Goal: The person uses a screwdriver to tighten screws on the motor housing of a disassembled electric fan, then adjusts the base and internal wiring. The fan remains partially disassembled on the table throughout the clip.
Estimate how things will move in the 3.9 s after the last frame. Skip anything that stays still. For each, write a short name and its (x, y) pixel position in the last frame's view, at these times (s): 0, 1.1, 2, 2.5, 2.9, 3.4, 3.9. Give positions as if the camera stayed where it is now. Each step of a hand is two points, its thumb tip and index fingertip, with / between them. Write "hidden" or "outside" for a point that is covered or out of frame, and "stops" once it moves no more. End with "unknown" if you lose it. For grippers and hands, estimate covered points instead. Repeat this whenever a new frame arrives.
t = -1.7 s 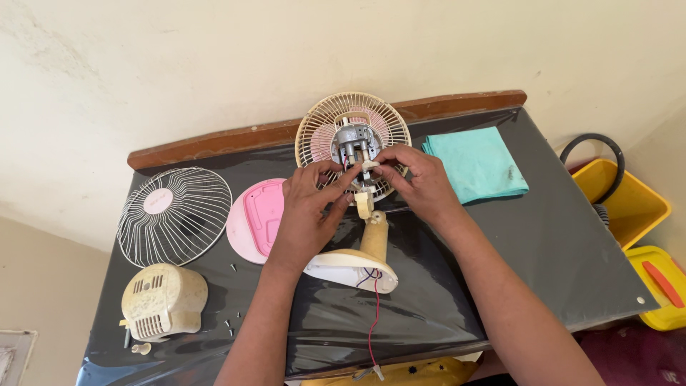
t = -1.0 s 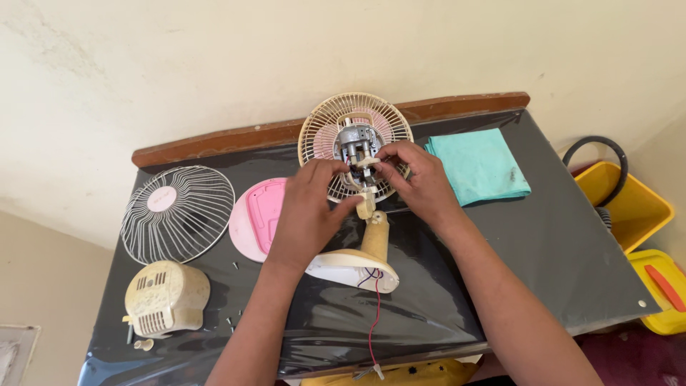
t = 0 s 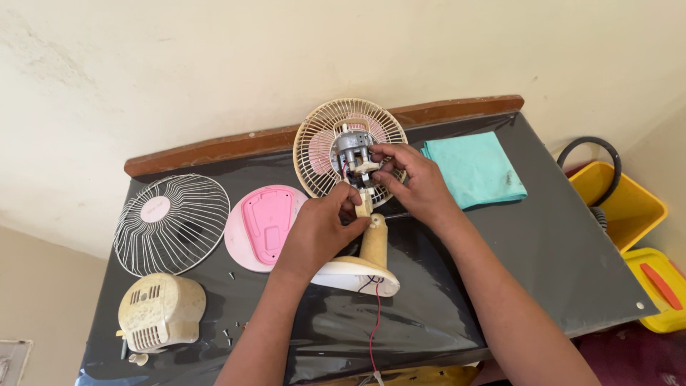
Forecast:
small brown slide switch: hidden hidden hidden (240, 329) (240, 329) (260, 331) (347, 314)
left hand: (368, 222)/(356, 202) (360, 223)/(346, 214) (262, 292)/(266, 280) (190, 355)/(194, 330) (215, 352)/(214, 328) (247, 345)/(244, 331) (300, 320)/(290, 289)
right hand: (376, 178)/(372, 148) (387, 169)/(377, 139) (382, 254)/(368, 251) (261, 345)/(254, 327) (251, 336)/(249, 316) (268, 339)/(267, 322) (354, 330)/(356, 313)

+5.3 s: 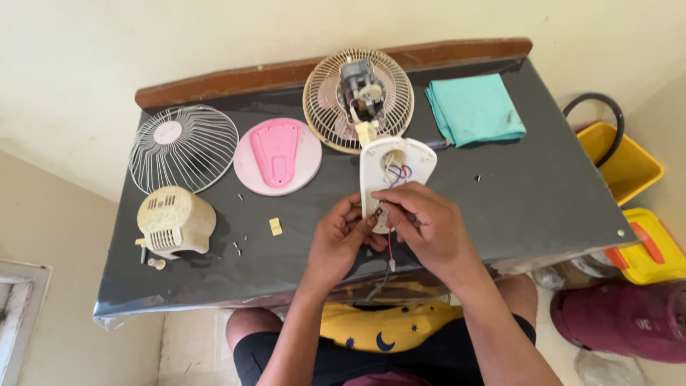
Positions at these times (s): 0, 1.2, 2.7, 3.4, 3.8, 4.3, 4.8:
left hand: (372, 217)/(375, 195) (373, 219)/(376, 195) (376, 219)/(378, 206) (375, 218)/(379, 208) stops
right hand: (387, 209)/(381, 192) (389, 211)/(381, 193) (385, 217)/(379, 201) (383, 217)/(380, 199) (384, 216)/(378, 199) (451, 176)/(445, 167) (438, 163)/(430, 142)

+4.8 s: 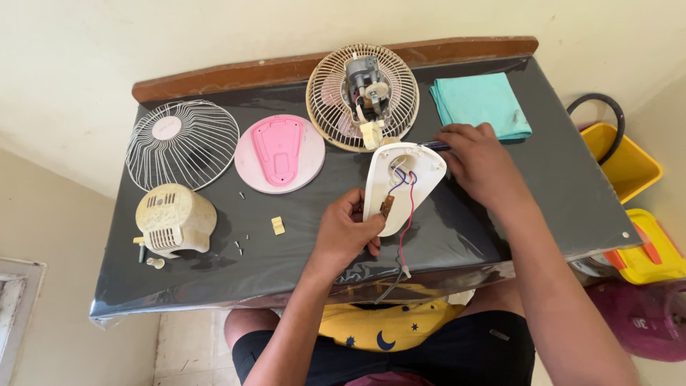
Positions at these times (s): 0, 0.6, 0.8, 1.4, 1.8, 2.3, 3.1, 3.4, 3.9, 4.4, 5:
small brown slide switch: (386, 206) (382, 202) (381, 202) (374, 195) (371, 196) hidden hidden (383, 213) stops
purple tester screwdriver: (434, 145) (465, 145) (484, 144) (469, 176) (429, 183) (419, 192) (450, 195) (450, 195) (374, 215) (288, 232) (273, 229)
left hand: (382, 217)/(384, 207) (379, 214)/(380, 198) (379, 212)/(380, 197) (366, 206)/(363, 193) (365, 209)/(363, 198) (373, 212)/(371, 193) (375, 216)/(375, 197) (368, 221)/(365, 193) (234, 241)/(231, 224) (232, 245)/(224, 230) (237, 246)/(227, 230)
right hand: (446, 158)/(438, 137) (470, 154)/(477, 144) (490, 177)/(499, 161) (507, 181)/(502, 183) (469, 189)/(476, 187) (457, 205)/(457, 193) (482, 202)/(482, 192) (480, 204)/(481, 193) (412, 223)/(416, 208) (323, 241)/(320, 223) (305, 239)/(302, 222)

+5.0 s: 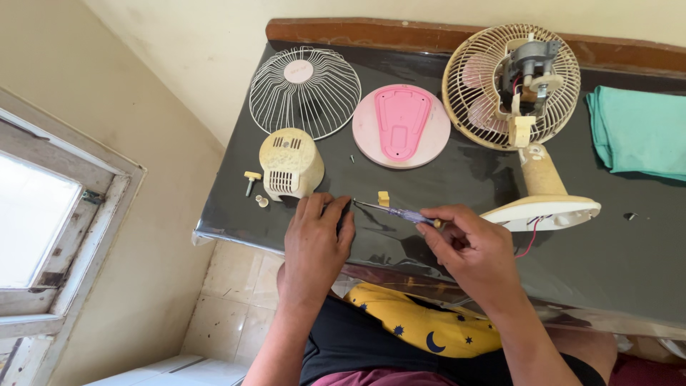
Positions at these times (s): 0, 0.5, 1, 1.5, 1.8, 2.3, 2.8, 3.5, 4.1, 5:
cream table fan body with base: (541, 177) (541, 177) (541, 177) (541, 177) (541, 177) (541, 177) (538, 186) (531, 188) stops
small brown slide switch: (520, 233) (520, 233) (520, 233) (520, 233) (520, 233) (520, 233) (520, 233) (527, 246) (520, 244) (514, 242)
purple tester screwdriver: (402, 213) (465, 224) (555, 246) (656, 262) (618, 261) (565, 260) (559, 260) (663, 281) (649, 269) (649, 274)
tiny metal screw: (353, 200) (397, 204) (452, 222) hidden hidden hidden hidden hidden hidden hidden
left hand: (351, 216)/(346, 197) (404, 221)/(402, 196) (463, 229)/(460, 224) (533, 256)/(531, 247) (536, 263)/(541, 254) (536, 263)/(532, 252) (515, 238)/(517, 202) (501, 232)/(508, 211) (493, 227)/(504, 205) (493, 229)/(501, 206)
right hand: (422, 232)/(425, 214) (496, 243)/(501, 227) (601, 260)/(605, 248) (659, 247)/(653, 238) (541, 268)/(550, 252) (535, 264)/(540, 253) (537, 259)/(539, 240) (543, 256)/(543, 239) (537, 266)/(532, 241) (531, 258)/(533, 249)

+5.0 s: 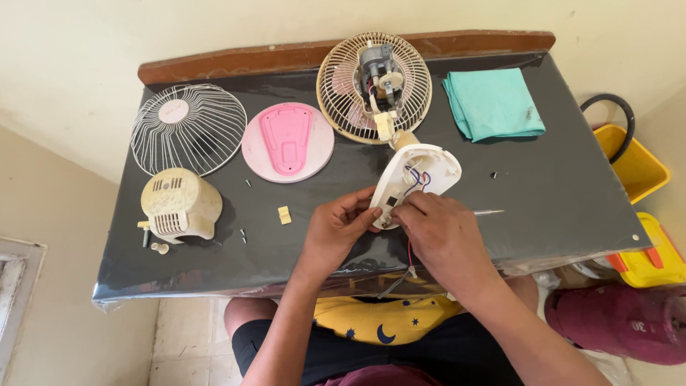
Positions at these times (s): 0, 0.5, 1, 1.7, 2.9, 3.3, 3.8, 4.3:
small brown slide switch: (387, 217) (392, 222) (392, 220) (396, 206) (387, 195) (388, 191) (389, 203) (385, 200)
purple tester screwdriver: (483, 212) (482, 220) (477, 226) (476, 203) (487, 187) (483, 186) (484, 188) (483, 194)
right hand: (403, 227)/(400, 219) (401, 225)/(398, 218) (395, 222)/(400, 215) (400, 218)/(402, 203) (408, 201)/(403, 186) (400, 198)/(406, 188) (404, 201)/(405, 192) (394, 192)/(399, 185)

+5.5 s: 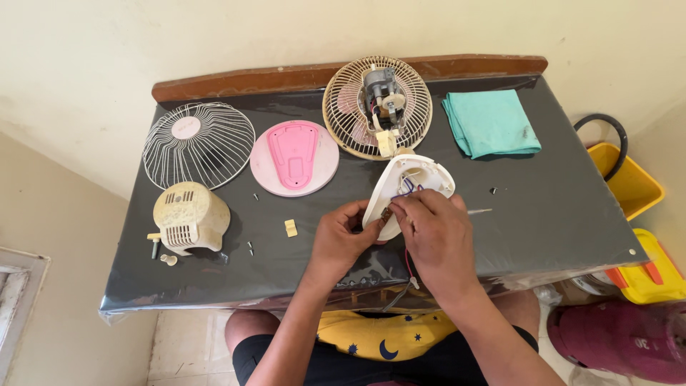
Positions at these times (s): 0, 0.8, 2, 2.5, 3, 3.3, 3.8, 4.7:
purple tester screwdriver: (476, 211) (476, 209) (474, 202) (475, 200) (483, 202) (483, 208) (484, 212) (493, 203)
right hand: (392, 211)/(396, 200) (398, 227)/(395, 210) (396, 223)/(391, 205) (406, 214)/(411, 205) (408, 211)/(409, 201) (402, 210)/(404, 200) (402, 210)/(402, 202) (400, 207)/(395, 198)

